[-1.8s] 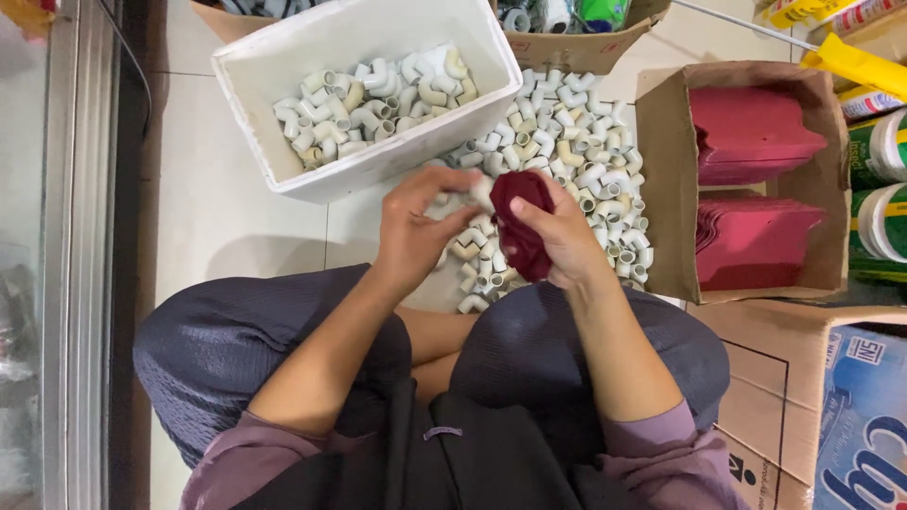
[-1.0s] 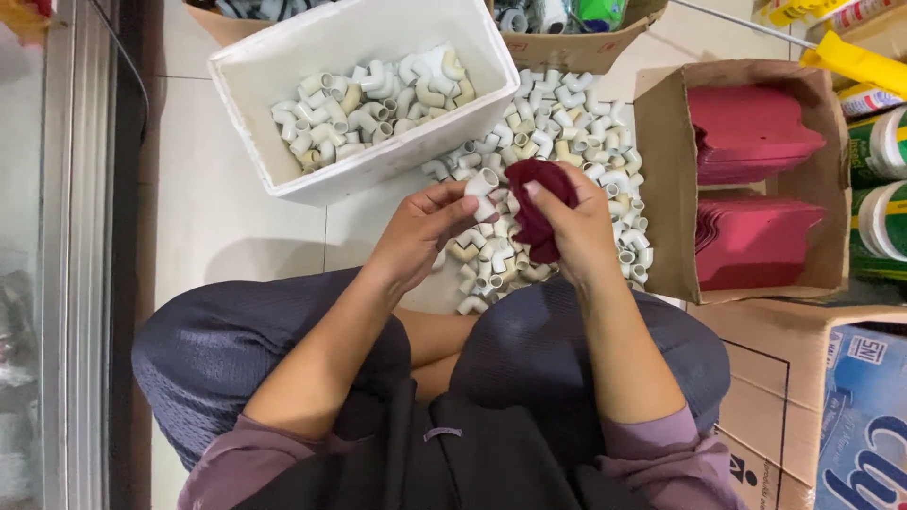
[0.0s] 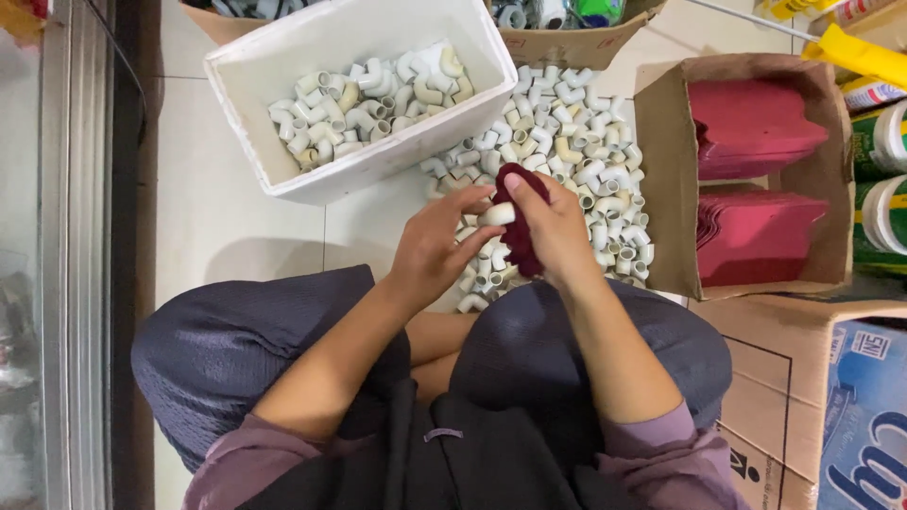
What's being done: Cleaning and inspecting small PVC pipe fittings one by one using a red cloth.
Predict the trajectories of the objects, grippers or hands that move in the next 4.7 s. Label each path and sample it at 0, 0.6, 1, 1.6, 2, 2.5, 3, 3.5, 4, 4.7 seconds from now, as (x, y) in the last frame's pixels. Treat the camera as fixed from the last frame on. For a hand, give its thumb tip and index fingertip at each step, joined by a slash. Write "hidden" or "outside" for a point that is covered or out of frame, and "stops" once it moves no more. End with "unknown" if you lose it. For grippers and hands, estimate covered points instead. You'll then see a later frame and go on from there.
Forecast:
dark red cloth: (523, 215) (556, 181) (551, 185) (514, 208) (495, 203) (529, 227) (516, 209) (500, 204) (523, 228) (545, 198)
white PVC elbow fitting: hidden (433, 256) (454, 240) (499, 207) (466, 180) (504, 209) (470, 191) (480, 205) (489, 219) hidden
left hand: (501, 232)/(492, 186) (439, 198)/(436, 199) (449, 246)/(438, 245) (491, 213)/(499, 212) (467, 188)/(464, 176) (500, 222)/(511, 192) (477, 205)/(482, 185) (485, 212)/(488, 197) (496, 237)/(487, 204) (477, 239)/(472, 241)
right hand: (509, 178)/(507, 195) (551, 168)/(548, 162) (537, 187)/(545, 160) (527, 172)/(500, 170) (475, 213)/(480, 182) (525, 182)/(513, 188) (484, 210)/(501, 198) (476, 220)/(484, 186) (507, 192)/(501, 194) (547, 161)/(541, 173)

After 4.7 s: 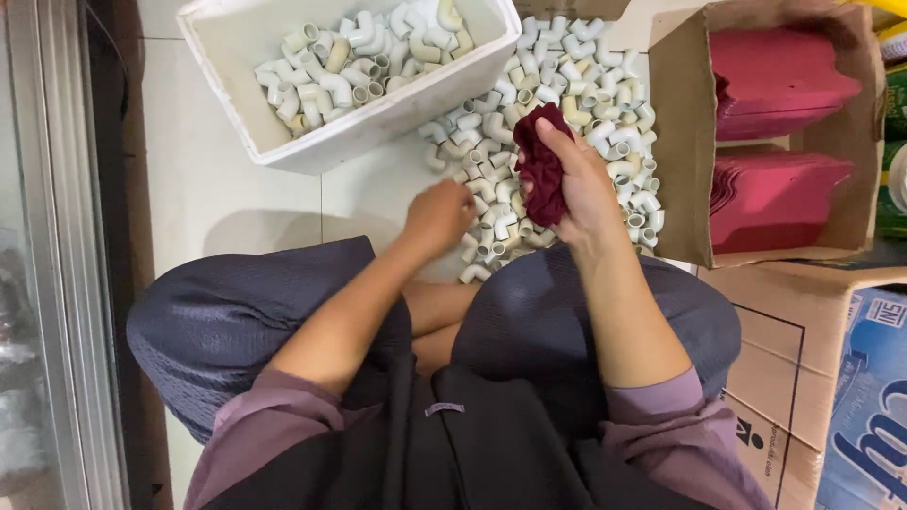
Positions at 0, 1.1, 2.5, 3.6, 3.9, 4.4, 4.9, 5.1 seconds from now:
dark red cloth: (543, 163) (510, 184) (497, 187) (526, 164) (522, 161) (487, 150) (522, 181) (510, 172)
yellowed PVC elbow fitting: hidden (483, 172) (471, 181) (341, 21) stops
white PVC elbow fitting: hidden hidden hidden hidden hidden (456, 148) (485, 167) (474, 151)
left hand: (475, 209)/(470, 212) (482, 180)/(487, 168) (475, 203)/(461, 146) (464, 214)/(457, 202) (462, 225)/(462, 210) (469, 165)/(459, 135) (481, 174)/(482, 149) (456, 159)/(467, 144)
right hand: (544, 122)/(538, 136) (497, 149)/(491, 147) (466, 173)/(479, 162) (534, 134)/(528, 126) (533, 128)/(524, 125) (480, 156)/(474, 120) (501, 149)/(504, 139) (479, 173)/(502, 146)

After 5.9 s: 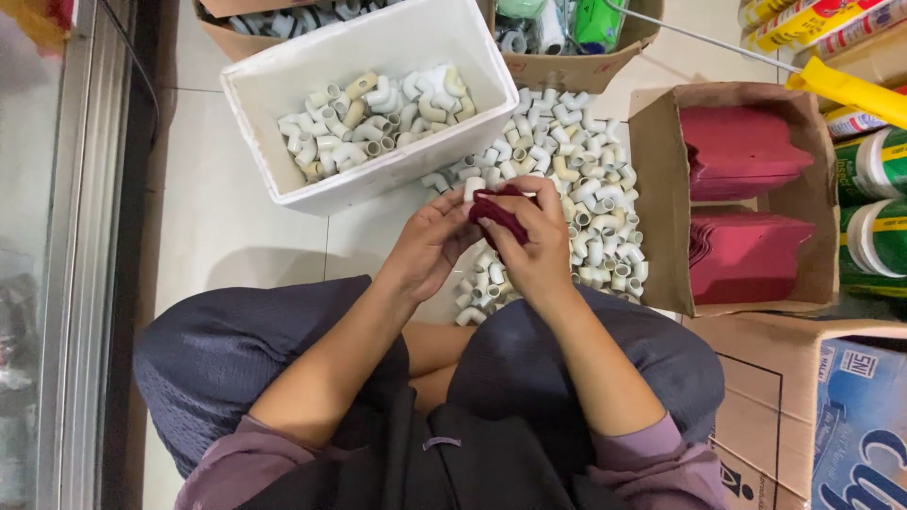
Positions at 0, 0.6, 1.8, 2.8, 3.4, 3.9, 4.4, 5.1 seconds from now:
dark red cloth: (499, 215) (494, 221) (528, 227) (558, 195) (498, 211) (518, 229) (498, 216) (509, 223)
white PVC elbow fitting: (473, 190) (472, 200) (422, 144) hidden hidden hidden hidden hidden
white PVC elbow fitting: hidden hidden hidden (443, 194) (476, 198) (484, 221) (472, 187) (475, 234)
left hand: (467, 207)/(476, 188) (457, 190)/(477, 185) (405, 152)/(399, 135) (454, 213)/(439, 203) (482, 204)/(471, 194) (498, 234)/(480, 205) (470, 202)/(473, 189) (479, 209)/(481, 215)
right hand: (480, 215)/(481, 198) (483, 228)/(484, 213) (534, 166)/(515, 210) (587, 151)/(551, 168) (493, 190)/(485, 173) (504, 194)/(507, 208) (475, 227)/(476, 199) (485, 236)/(494, 204)

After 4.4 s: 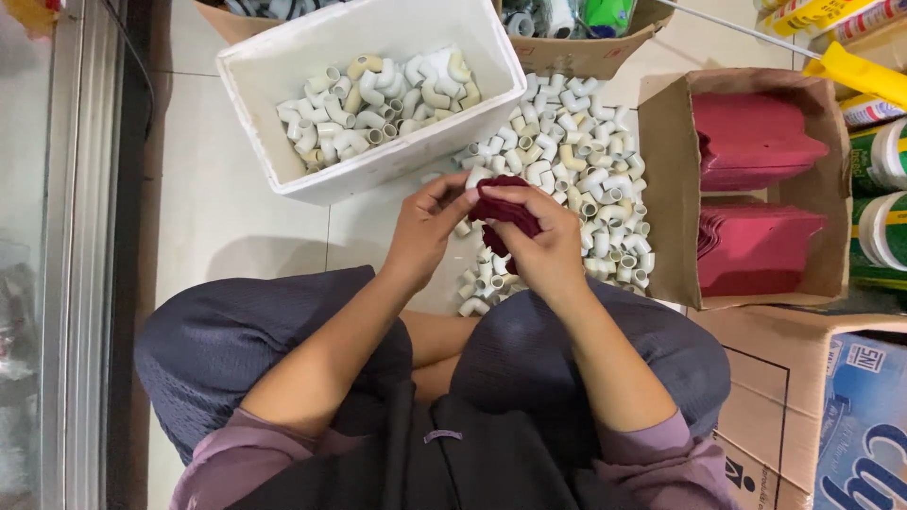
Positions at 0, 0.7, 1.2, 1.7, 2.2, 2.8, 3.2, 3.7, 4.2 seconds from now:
dark red cloth: (505, 211) (515, 218) (515, 208) (536, 232) (545, 195) (579, 193) (495, 201) (506, 217) (510, 232)
white PVC elbow fitting: (478, 180) (480, 229) (477, 200) (500, 221) hidden hidden hidden hidden hidden
cream PVC elbow fitting: hidden hidden hidden hidden hidden (469, 219) (474, 201) (479, 209) (484, 219)
left hand: (475, 195)/(477, 182) (484, 203)/(486, 209) (487, 219)/(475, 186) (499, 229)/(496, 201) (461, 175)/(459, 174) (472, 230)/(461, 214) (495, 207)/(488, 198) (492, 229)/(477, 201) (479, 199)/(492, 196)
right hand: (480, 222)/(481, 192) (490, 231)/(500, 198) (496, 224)/(497, 173) (518, 201)/(510, 204) (545, 185)/(539, 179) (560, 196)/(576, 167) (501, 200)/(488, 180) (500, 192)/(496, 195) (492, 238)/(497, 216)

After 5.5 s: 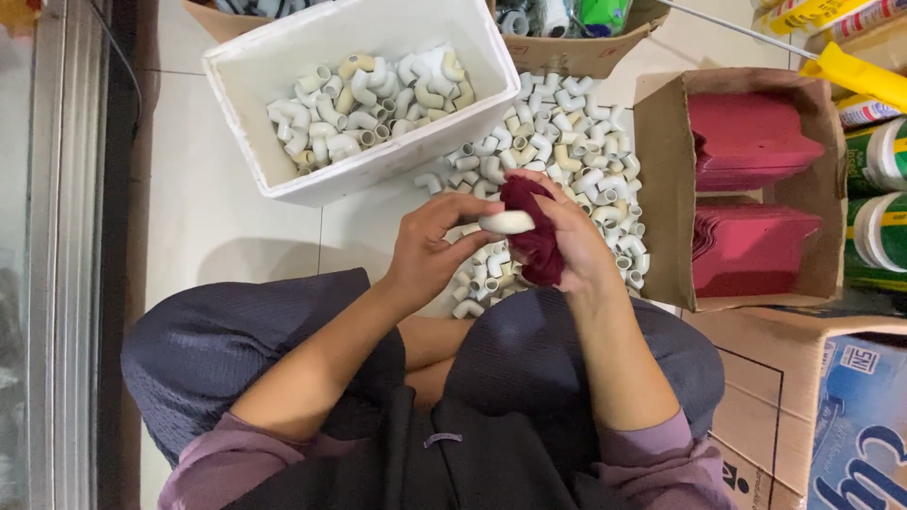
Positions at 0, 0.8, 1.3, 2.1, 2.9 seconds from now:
dark red cloth: (534, 227) (546, 189) (549, 202) (545, 192) (508, 216)
white PVC elbow fitting: (428, 181) (428, 181) (438, 178) (456, 171) (476, 229)
left hand: (498, 234)/(497, 205) (350, 122)/(408, 119) (438, 207)/(442, 193) (455, 183)/(456, 166) (469, 211)/(471, 209)
right hand: (523, 189)/(513, 173) (525, 189)/(556, 161) (575, 177)/(538, 177) (582, 149)/(549, 151) (486, 228)/(484, 195)

